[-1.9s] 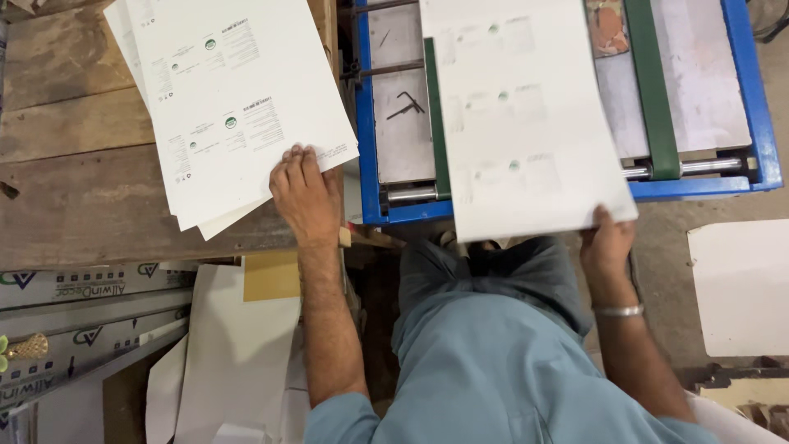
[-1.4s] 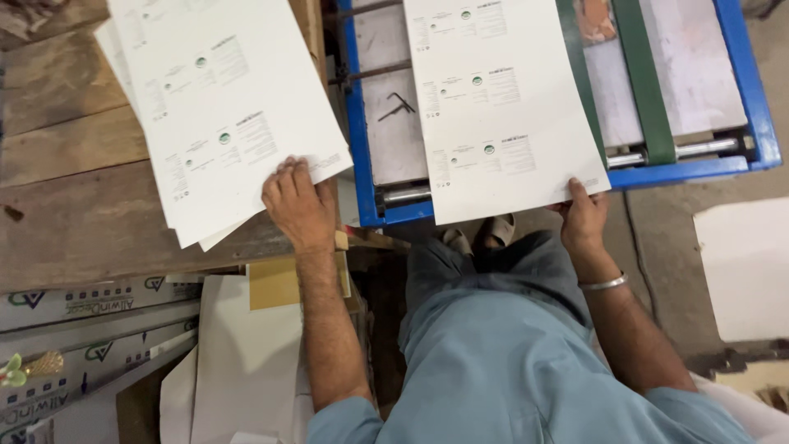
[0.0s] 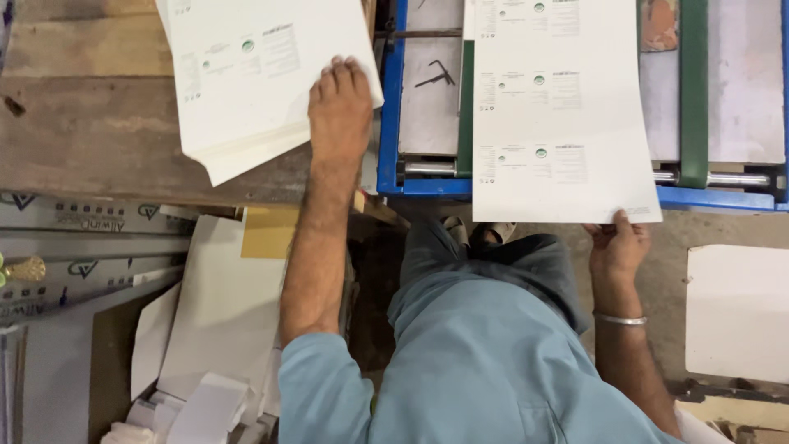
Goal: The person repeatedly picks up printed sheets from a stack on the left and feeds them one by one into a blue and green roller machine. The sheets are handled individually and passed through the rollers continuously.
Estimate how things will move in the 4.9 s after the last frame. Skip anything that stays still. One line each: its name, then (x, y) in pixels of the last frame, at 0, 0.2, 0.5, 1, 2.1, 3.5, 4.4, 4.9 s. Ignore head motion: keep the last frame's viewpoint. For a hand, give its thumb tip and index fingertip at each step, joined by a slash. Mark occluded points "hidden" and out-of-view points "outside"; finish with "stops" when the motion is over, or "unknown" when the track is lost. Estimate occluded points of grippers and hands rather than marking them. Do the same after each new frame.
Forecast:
white printed sheet: (557, 80) (563, 85) (545, 100) (558, 53) hidden hidden hidden hidden
white printed sheet: (265, 12) (266, 10) (263, 13) (281, 16) (514, 34) (533, 23) hidden hidden
white printed sheet: hidden hidden hidden hidden outside (258, 32) (572, 54) (538, 106)
left hand: (353, 88)/(346, 60) (358, 115)/(346, 75) (351, 136)/(346, 107) (337, 153)/(340, 131) (352, 141)/(318, 105) (332, 145)/(328, 116) (350, 141)/(332, 109) (329, 139)/(329, 118)
right hand: (623, 209)/(622, 196) (621, 220)/(615, 210) (596, 235)/(593, 226) (593, 179)/(583, 176) (601, 151)/(612, 134) (549, 187)/(535, 183) (634, 166)/(651, 149) (595, 229)/(603, 220)

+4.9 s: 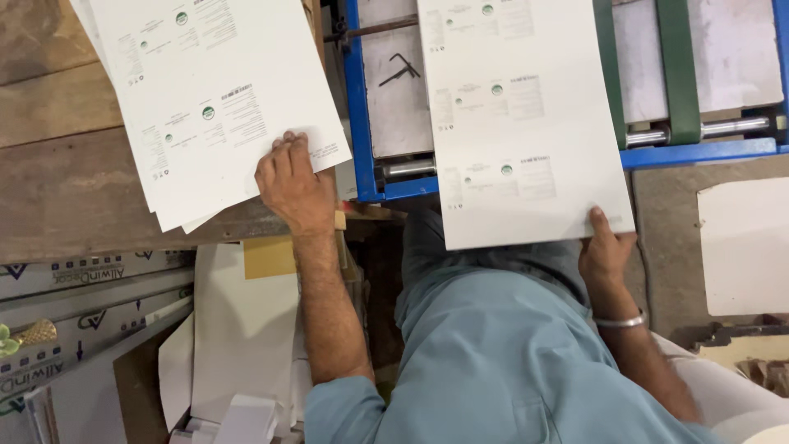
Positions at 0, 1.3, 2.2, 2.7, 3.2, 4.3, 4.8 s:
white printed sheet: (520, 89) (543, 21) hidden hidden hidden hidden hidden
white printed sheet: (210, 43) (394, 75) (518, 86) (507, 34) (506, 34) hidden hidden
white printed sheet: hidden (214, 43) (214, 43) (214, 43) (252, 83) (506, 84) (509, 64)
left hand: (305, 157)/(301, 137) (435, 181)/(403, 133) (300, 156)/(292, 130) (301, 170)/(297, 145) (325, 142)/(318, 120) (331, 136)/(299, 116) (320, 132)/(293, 108)
right hand: (594, 209)/(602, 198) (524, 139)/(518, 133) (596, 213)/(593, 204) (582, 139)/(571, 136) (518, 172)/(500, 162) (585, 211)/(587, 198) (580, 141)/(574, 133)

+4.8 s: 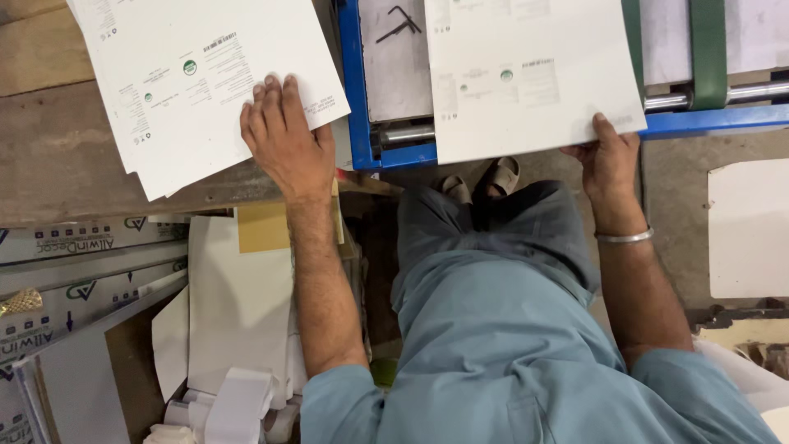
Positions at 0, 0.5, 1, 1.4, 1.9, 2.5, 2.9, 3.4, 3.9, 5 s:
white printed sheet: (528, 25) outside outside outside hidden hidden hidden hidden hidden hidden
white printed sheet: (203, 31) (203, 31) (203, 31) (247, 16) (504, 5) outside outside outside hidden hidden
white printed sheet: hidden hidden hidden hidden outside outside outside (331, 0) outside outside
white printed sheet: hidden hidden hidden hidden hidden hidden hidden (127, 34) (162, 2) outside
left hand: (317, 104)/(287, 77) (284, 137)/(257, 113) (264, 131)/(246, 117) (273, 143)/(266, 109) (370, 130)/(319, 86) (287, 117)/(281, 99) (296, 127)/(287, 101) (448, 145)/(448, 107) (292, 101)/(273, 80) (252, 140)/(246, 118)
right hand: (600, 115)/(592, 105) (507, 223)/(500, 220) (503, 198)/(494, 197) (495, 185)/(475, 167) (610, 114)/(616, 103) (615, 92)/(634, 75) (596, 25)/(588, 25) (470, 127)/(456, 95) (626, 130)/(649, 102) (538, 146)/(521, 139)

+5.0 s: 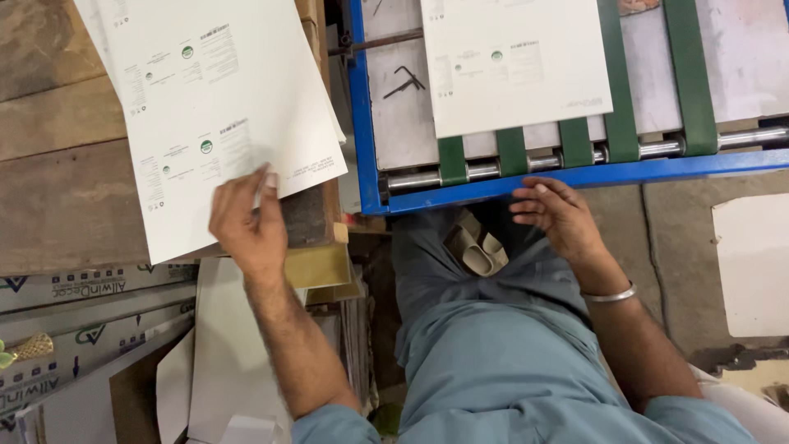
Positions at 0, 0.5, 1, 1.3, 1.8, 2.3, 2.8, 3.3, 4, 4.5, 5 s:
white printed sheet: (216, 68) (412, 56) (543, 62) (530, 84) (524, 24) outside outside hidden hidden hidden hidden
white printed sheet: hidden (221, 51) (221, 51) (221, 51) (221, 51) (235, 62) (457, 47) (536, 77) (527, 27) (518, 13) (518, 13)
white printed sheet: hidden hidden hidden hidden hidden hidden (220, 46) (220, 46) (220, 46) (264, 67) (466, 45)
left hand: (278, 185)/(274, 165) (419, 202)/(392, 174) (313, 166)/(310, 151) (314, 169)/(305, 158) (319, 175)/(298, 160) (291, 183)/(287, 147) (370, 177)/(335, 141) (323, 162)/(310, 145) (323, 163)/(307, 148) (343, 195)/(337, 150) (359, 176)/(321, 141)
right hand: (541, 189)/(526, 182) (555, 159)/(558, 137) (638, 190)/(646, 174) (621, 223)/(624, 212) (590, 151)/(577, 149) (523, 189)/(504, 179) (584, 141)/(591, 117) (621, 206)/(630, 188) (587, 155)/(574, 153) (529, 185)/(509, 173) (599, 139)/(605, 118)

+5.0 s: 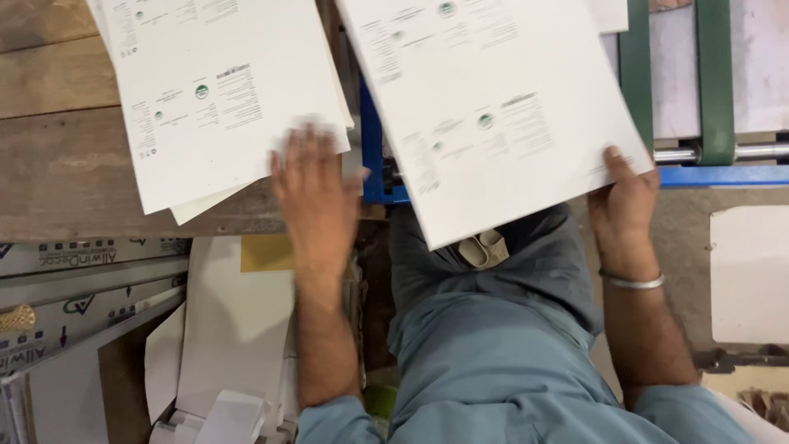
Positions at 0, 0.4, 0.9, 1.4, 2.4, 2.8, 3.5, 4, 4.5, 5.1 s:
white printed sheet: (481, 43) (556, 61) (538, 72) (540, 16) hidden hidden hidden hidden hidden hidden
white printed sheet: (219, 31) (219, 31) (219, 31) (219, 31) (545, 27) (543, 85) (541, 23) (541, 23) hidden hidden
white printed sheet: hidden hidden hidden hidden (232, 33) (234, 40) (236, 42) (366, 63) (559, 47) (541, 93)
white printed sheet: hidden hidden hidden hidden hidden hidden hidden (183, 56) (210, 42) (226, 38)
left hand: (363, 174)/(325, 134) (315, 160)/(311, 141) (310, 157)/(304, 134) (329, 165)/(312, 145) (324, 162)/(310, 128) (328, 158)/(309, 132) (323, 172)/(313, 140) (483, 216)/(471, 167) (305, 127)/(287, 102) (317, 157)/(313, 150)
right hand: (609, 152)/(617, 130) (640, 191)/(644, 177) (618, 201)/(625, 188) (600, 167)/(586, 164) (630, 147)/(651, 123) (619, 228)/(629, 211) (572, 173)/(556, 172) (502, 185)/(493, 155) (651, 173)/(669, 149) (614, 241)/(619, 227)

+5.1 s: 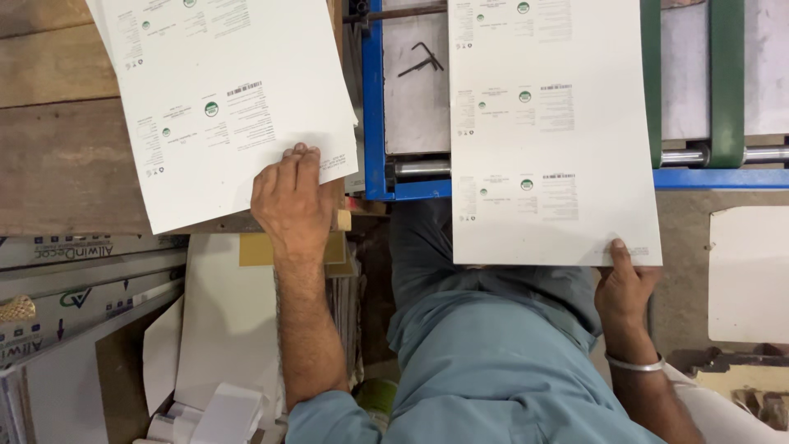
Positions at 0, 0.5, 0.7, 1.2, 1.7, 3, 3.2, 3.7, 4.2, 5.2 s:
white printed sheet: (549, 95) (551, 32) (557, 18) (557, 18) hidden hidden hidden hidden hidden hidden
white printed sheet: (222, 37) (230, 35) (231, 35) (369, 62) (553, 41) (540, 11) (540, 11) hidden hidden hidden
white printed sheet: hidden hidden hidden (203, 44) (253, 40) (248, 50) (327, 63) (532, 39) (549, 101) (539, 13)
white printed sheet: hidden hidden hidden hidden hidden hidden (152, 54) (152, 54) (217, 33) (217, 38)
left hand: (318, 159)/(313, 152) (328, 166)/(320, 148) (328, 170)/(318, 146) (467, 214)/(469, 185) (331, 152)/(312, 116) (300, 172)/(297, 141) (400, 196)/(401, 160) (355, 153)/(316, 114) (328, 154)/(318, 135) (312, 165)/(307, 141)
right hand: (617, 242)/(623, 229) (614, 160)/(609, 148) (578, 180)/(563, 173) (493, 209)/(478, 181) (642, 167)/(658, 149) (554, 186)/(539, 177) (521, 213)/(504, 189) (626, 165)/(649, 138) (609, 247)/(617, 232) (554, 192)/(539, 185)

